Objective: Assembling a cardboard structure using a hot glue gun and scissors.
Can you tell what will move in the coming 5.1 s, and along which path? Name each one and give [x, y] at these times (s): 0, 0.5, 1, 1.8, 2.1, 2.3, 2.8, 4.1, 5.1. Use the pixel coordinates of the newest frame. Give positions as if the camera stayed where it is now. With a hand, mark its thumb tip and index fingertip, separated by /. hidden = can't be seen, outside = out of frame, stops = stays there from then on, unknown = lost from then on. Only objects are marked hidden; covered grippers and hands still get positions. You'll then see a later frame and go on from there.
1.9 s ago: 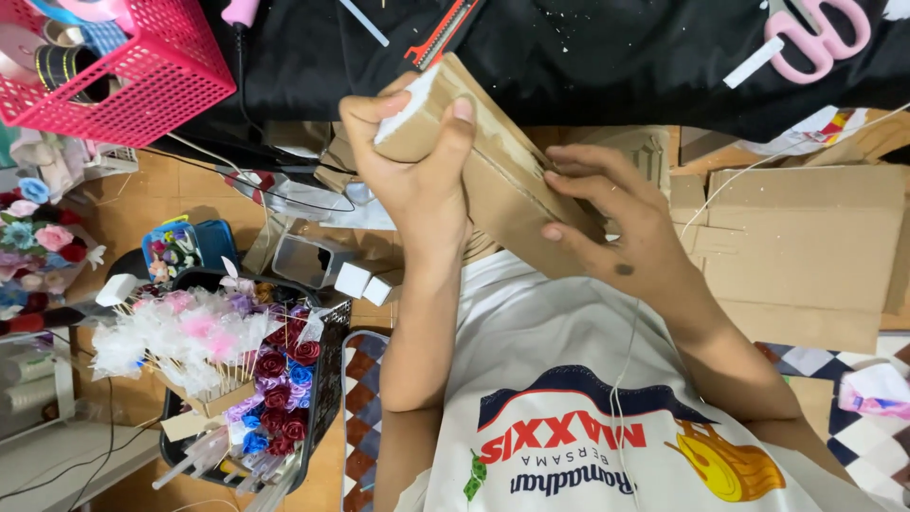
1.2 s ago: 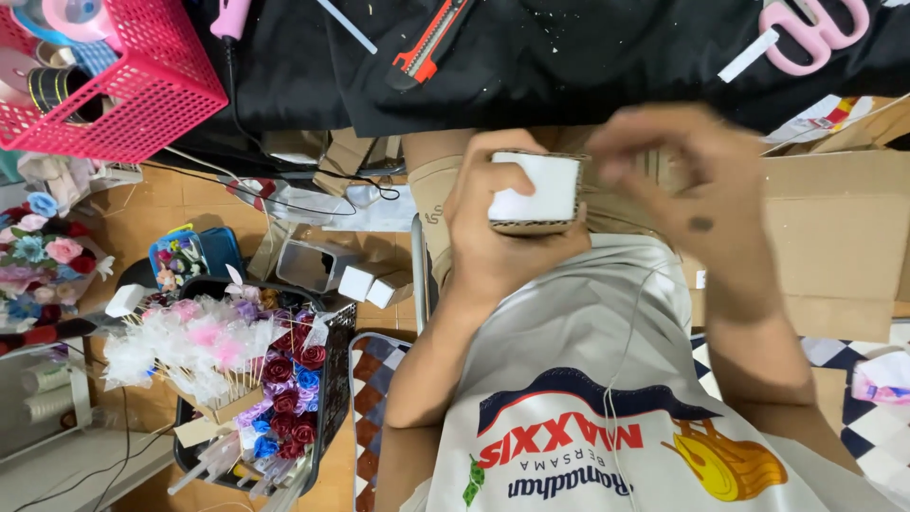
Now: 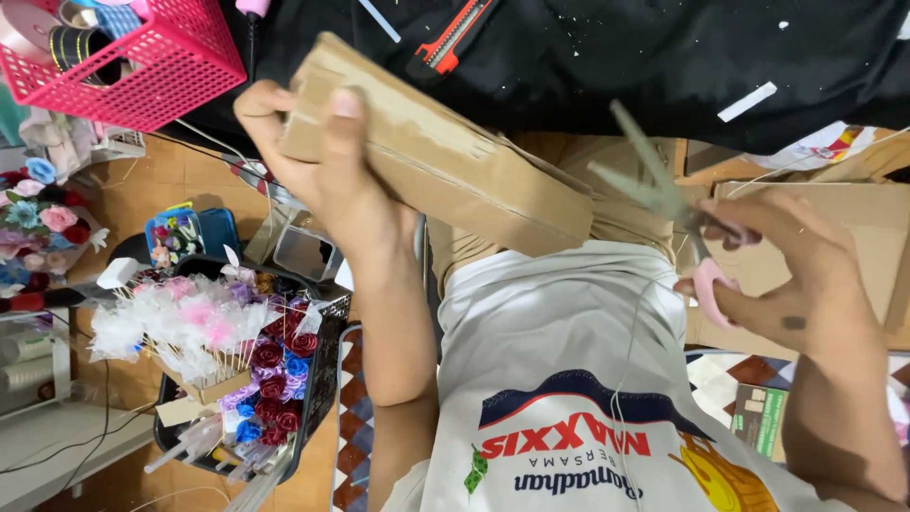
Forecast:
folded brown cardboard sheet: [444, 154] [440, 174] [399, 157] [383, 174] [366, 179] [354, 207] [328, 250] [350, 224] [380, 236]
pink-handled scissors: [685, 220] [623, 226] [635, 236] [626, 248] [624, 252] [621, 266] [626, 274] [637, 263] [632, 263]
left hand: [341, 104]/[293, 111] [338, 106]/[287, 107] [254, 90]/[228, 78] [251, 104]/[205, 104] [238, 152]/[181, 116] [218, 192]/[159, 140] [196, 251]/[116, 219] [222, 217]/[145, 183] [281, 235]/[196, 187]
right hand: [688, 268]/[706, 207] [628, 266]/[630, 207] [653, 274]/[650, 231] [639, 274]/[638, 235] [634, 265]/[641, 241] [617, 275]/[657, 315] [633, 272]/[645, 276] [653, 258]/[647, 253] [677, 266]/[659, 267]

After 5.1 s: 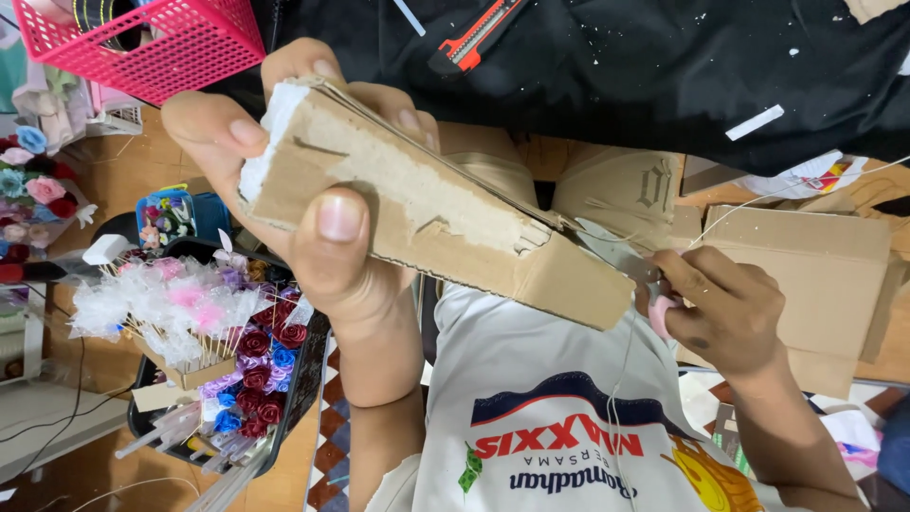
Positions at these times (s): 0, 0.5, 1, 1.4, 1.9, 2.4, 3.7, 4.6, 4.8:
folded brown cardboard sheet: [434, 210] [473, 218] [502, 223] [499, 225] [504, 215] [497, 213] [572, 214] [612, 247] [617, 248]
white foam block: [270, 139] [334, 145] [385, 143] [386, 146] [402, 111] [394, 78] [521, 93] [588, 134] [584, 139]
pink-handled scissors: [643, 270] [637, 259] [633, 262] [634, 266] [647, 248] [626, 254] [621, 217] [645, 194] [640, 199]
left hand: [346, 198]/[255, 147] [415, 207]/[312, 151] [459, 207]/[352, 140] [455, 205]/[352, 138] [481, 170]/[373, 115] [476, 123]/[379, 88] [582, 135]/[496, 105] [648, 188]/[564, 139] [646, 189]/[565, 138]
right hand: [683, 278]/[667, 277] [686, 278]/[654, 257] [681, 279]/[649, 256] [670, 289]/[649, 265] [673, 265]/[654, 239] [615, 264]/[612, 241] [626, 232]/[613, 216] [617, 233]/[635, 198] [646, 230]/[652, 209]

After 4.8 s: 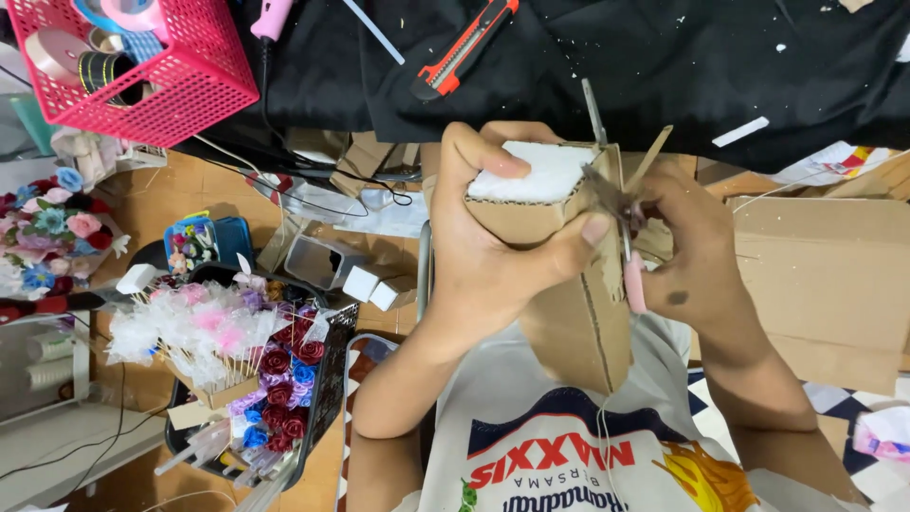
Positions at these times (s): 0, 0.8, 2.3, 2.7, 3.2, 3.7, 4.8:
folded brown cardboard sheet: [572, 277] [481, 264] [467, 270] [509, 254] [544, 301] [574, 190] outside
white foam block: [532, 172] [425, 179] [404, 138] [469, 206] [539, 261] [573, 150] outside
pink-handled scissors: [623, 210] [619, 238] [758, 1] [767, 8] stops
pink hot glue gun: [273, 17] [273, 17] [273, 17] [273, 17] [273, 17] [273, 17] [249, 19]
left hand: [597, 218]/[514, 171] [440, 242]/[424, 147] [407, 190]/[409, 111] [526, 247]/[445, 182] [602, 318]/[521, 242] [568, 202]/[537, 62] outside
right hand: [630, 242]/[634, 220] [588, 307]/[625, 221] [757, 32]/[799, 14] [552, 291]/[569, 137] [624, 314]/[607, 219] [628, 179]/[633, 148] [539, 62]/outside

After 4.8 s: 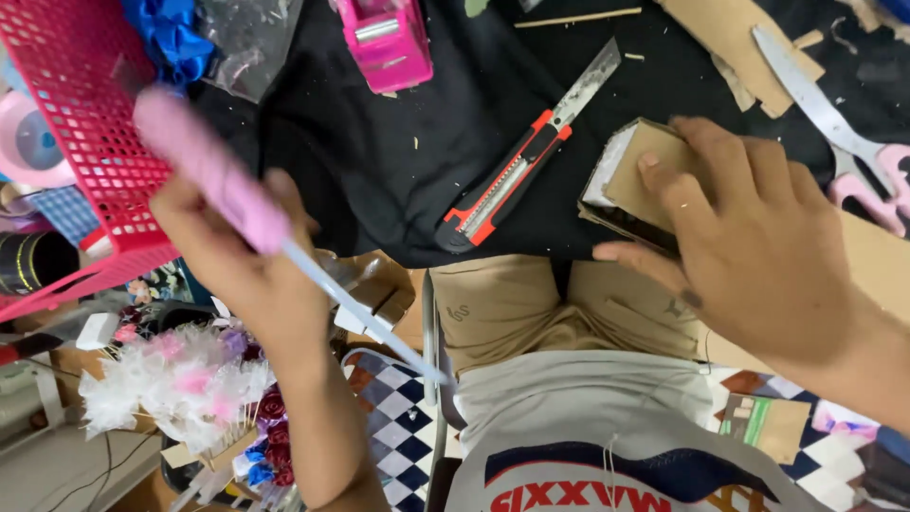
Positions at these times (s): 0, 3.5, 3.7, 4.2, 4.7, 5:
folded brown cardboard sheet: [682, 192] [738, 313] [728, 397] outside outside outside
white foam block: [609, 164] [741, 206] [750, 309] [776, 489] [750, 448] [758, 455]
pink hot glue gun: [213, 171] [464, 343] [510, 370] [565, 494] [542, 419] [564, 445]
left hand: [234, 130]/[194, 113] [566, 357]/[551, 288] [600, 412]/[635, 308] outside/[722, 437] [674, 488]/[677, 376] [700, 510]/[681, 416]
right hand: [598, 242]/[669, 167] [793, 278]/[742, 157] [805, 395]/[754, 227] outside/[793, 396] outside/[776, 401] outside/[767, 390]

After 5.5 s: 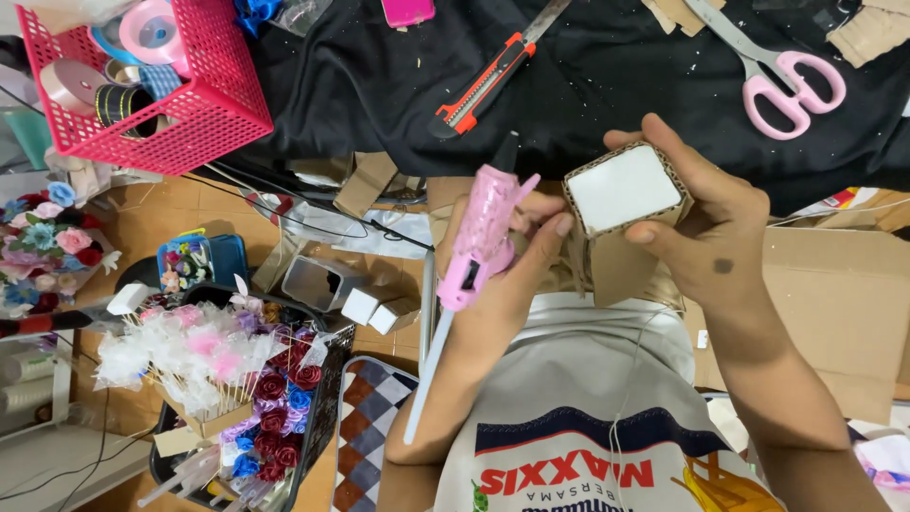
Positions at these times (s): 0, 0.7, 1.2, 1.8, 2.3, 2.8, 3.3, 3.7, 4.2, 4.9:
folded brown cardboard sheet: [628, 253] [621, 246] [622, 228] [698, 143] [656, 112] [662, 71] [677, 82] [691, 98] stops
white foam block: [623, 189] [574, 198] [551, 185] [561, 140] [553, 109] [567, 124] [567, 124] [622, 123] [649, 156] [612, 123]
pink hot glue gun: [483, 235] [484, 237] [478, 211] [485, 140] [522, 138] [501, 147] [529, 151] [573, 128] [567, 129] [550, 115]
left hand: [563, 221]/[554, 192] [589, 261]/[522, 171] [571, 214]/[527, 150] [560, 158]/[521, 155] [569, 125]/[522, 143] [557, 144]/[515, 130] [559, 143]/[550, 130] [565, 157]/[566, 127] [556, 149]/[573, 108] [542, 143]/[532, 129]
right hand: [634, 228]/[654, 118] [637, 272]/[655, 209] [672, 248]/[658, 190] [568, 193]/[629, 131] [607, 149]/[620, 69] [603, 140]/[594, 107] [620, 222]/[655, 91] [638, 157]/[645, 114] [648, 161]/[656, 195] [608, 168]/[624, 110]

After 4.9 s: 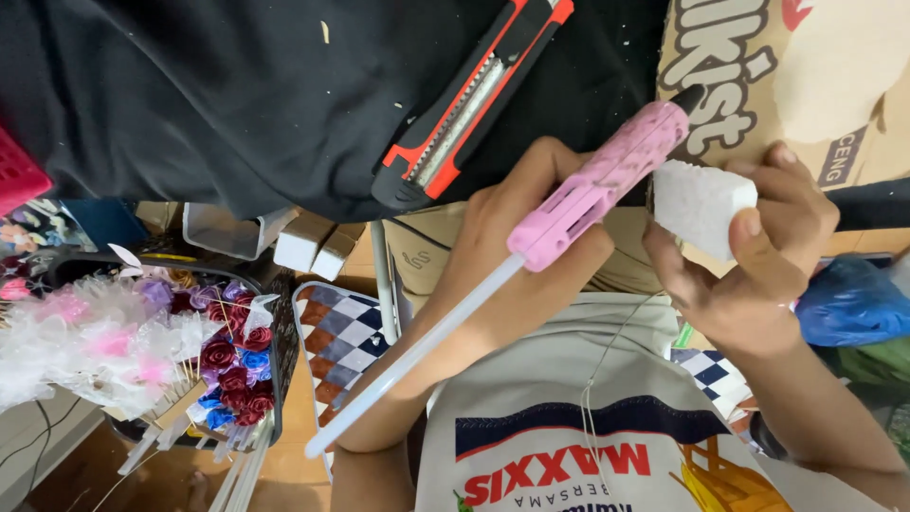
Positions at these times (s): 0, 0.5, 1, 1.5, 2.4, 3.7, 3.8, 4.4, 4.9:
white foam block: [702, 206] [685, 206] [731, 237] [740, 257] [727, 268] [745, 293] [740, 292] [743, 290] [748, 289]
pink hot glue gun: [600, 182] [569, 198] [603, 250] [655, 252] [631, 243] [629, 219] [645, 245] [573, 173] [629, 235]
left hand: [583, 231]/[567, 209] [568, 239]/[536, 204] [575, 259]/[585, 231] [610, 255]/[617, 233] [597, 239]/[582, 242] [619, 232]/[582, 204] [615, 230]/[599, 225] [524, 183]/[516, 197] [575, 231]/[570, 232]
right hand: [658, 219]/[741, 216] [668, 217]/[720, 209] [693, 234]/[757, 254] [775, 266]/[758, 274] [760, 292]/[740, 301] [755, 335]/[743, 323] [757, 329]/[740, 320] [730, 322]/[747, 320] [732, 328]/[754, 314]

